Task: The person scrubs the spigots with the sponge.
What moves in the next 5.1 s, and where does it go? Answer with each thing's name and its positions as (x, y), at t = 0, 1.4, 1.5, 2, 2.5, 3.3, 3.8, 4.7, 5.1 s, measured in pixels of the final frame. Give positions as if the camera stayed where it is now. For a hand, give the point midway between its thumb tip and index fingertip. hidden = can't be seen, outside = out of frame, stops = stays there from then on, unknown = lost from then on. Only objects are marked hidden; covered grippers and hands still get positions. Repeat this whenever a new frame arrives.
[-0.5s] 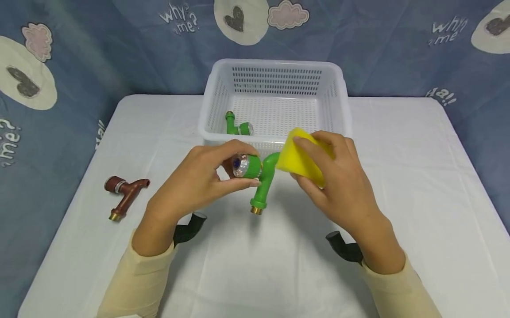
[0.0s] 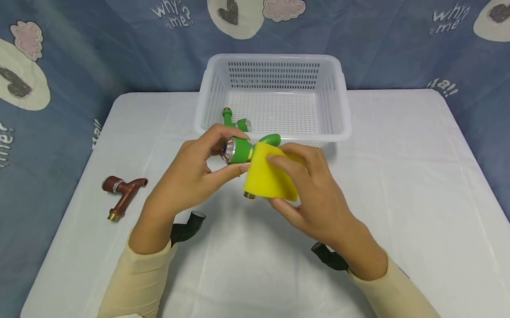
green spigot: (248, 150) (252, 147) (256, 154) (251, 152) (249, 156) (255, 158) (256, 143) (256, 140) (250, 144)
yellow sponge: (269, 174) (282, 164) (289, 158) (280, 172) (277, 174) (281, 171) (291, 155) (289, 156) (286, 157)
left hand: (238, 154) (230, 152) (235, 157) (232, 156) (233, 153) (234, 149) (235, 144) (235, 140) (232, 140)
right hand: (262, 177) (270, 166) (273, 163) (264, 171) (262, 172) (266, 170) (278, 160) (279, 158) (275, 160)

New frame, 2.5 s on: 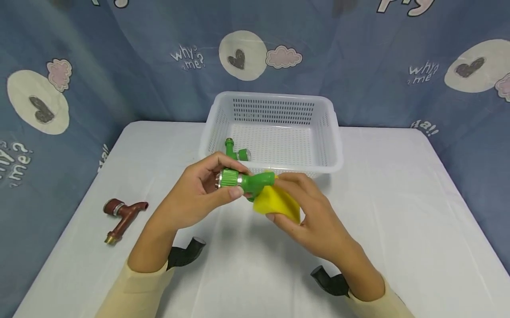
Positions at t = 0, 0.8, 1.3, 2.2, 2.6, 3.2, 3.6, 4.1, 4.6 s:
green spigot: (251, 183) (256, 185) (257, 172) (257, 169) (253, 172) (256, 185) (256, 181) (260, 182) (254, 185)
yellow sponge: (276, 201) (280, 198) (289, 184) (288, 184) (285, 185) (286, 183) (292, 179) (292, 182) (284, 187)
left hand: (237, 180) (238, 176) (239, 171) (238, 168) (236, 168) (239, 180) (244, 184) (250, 184) (240, 172)
right hand: (262, 199) (266, 197) (278, 187) (278, 185) (275, 188) (275, 186) (282, 183) (280, 185) (275, 190)

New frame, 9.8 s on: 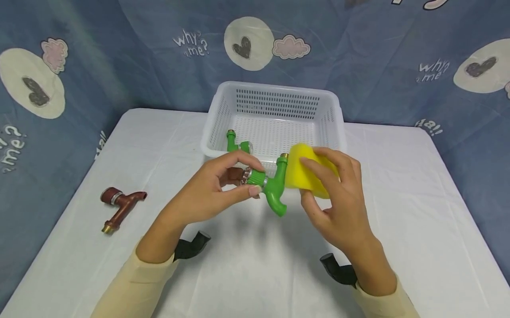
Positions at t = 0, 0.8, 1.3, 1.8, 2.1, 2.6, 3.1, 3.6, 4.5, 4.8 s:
green spigot: (273, 187) (264, 184) (264, 184) (270, 187) (270, 189) (270, 186) (268, 187) (268, 186) (258, 166) (255, 163)
yellow sponge: (306, 170) (289, 182) (289, 184) (298, 178) (296, 181) (301, 180) (302, 175) (297, 179) (285, 182) (286, 182)
left hand: (254, 182) (260, 187) (260, 186) (256, 184) (254, 185) (250, 181) (247, 182) (244, 178) (231, 163) (227, 159)
right hand: (298, 176) (280, 185) (275, 189) (289, 184) (286, 188) (298, 182) (297, 176) (295, 180) (277, 184) (277, 185)

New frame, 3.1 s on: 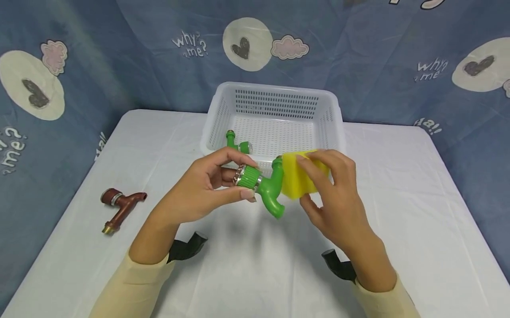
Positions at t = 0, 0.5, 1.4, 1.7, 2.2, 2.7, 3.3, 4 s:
green spigot: (268, 187) (267, 186) (257, 166) (254, 163) (262, 168) (261, 160) (263, 162) (254, 181)
yellow sponge: (301, 175) (297, 179) (285, 182) (285, 182) (282, 186) (290, 183) (281, 191) (279, 185)
left hand: (246, 182) (243, 178) (231, 163) (227, 159) (244, 173) (245, 167) (242, 164) (245, 173)
right hand: (297, 176) (294, 179) (276, 184) (277, 184) (273, 189) (282, 185) (274, 192) (274, 191)

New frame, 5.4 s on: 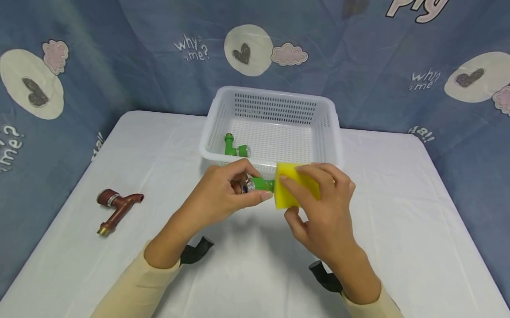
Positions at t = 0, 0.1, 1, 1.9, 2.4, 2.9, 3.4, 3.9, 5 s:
green spigot: (266, 185) (268, 184) (264, 170) (260, 165) (263, 170) (261, 170) (262, 170) (260, 178) (258, 169)
yellow sponge: (294, 185) (300, 182) (285, 189) (280, 191) (286, 185) (284, 191) (286, 185) (285, 189) (291, 184)
left hand: (256, 191) (256, 189) (240, 165) (236, 159) (240, 162) (240, 162) (241, 164) (237, 169) (234, 155)
right hand: (284, 190) (291, 186) (278, 189) (273, 193) (281, 186) (275, 192) (278, 188) (277, 188) (283, 185)

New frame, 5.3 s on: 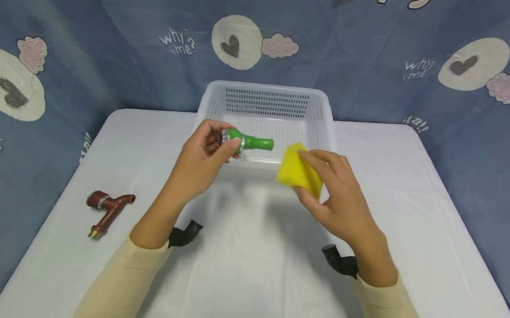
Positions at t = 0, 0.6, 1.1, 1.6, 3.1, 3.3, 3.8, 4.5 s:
green spigot: (249, 142) (263, 132) (260, 142) (263, 146) stops
yellow sponge: (299, 170) (306, 166) (306, 165) (306, 166) (305, 168) (304, 168) (304, 168) (278, 182)
reddish-brown spigot: (112, 208) (112, 208) (112, 208) (112, 208) (120, 202) (120, 201) (119, 198) (245, 190)
left hand: (229, 137) (246, 126) (243, 139) (242, 139) (116, 204) (117, 202) (119, 197) (239, 174)
right hand: (291, 172) (298, 168) (299, 167) (298, 168) (297, 171) (297, 171) (296, 171) (271, 187)

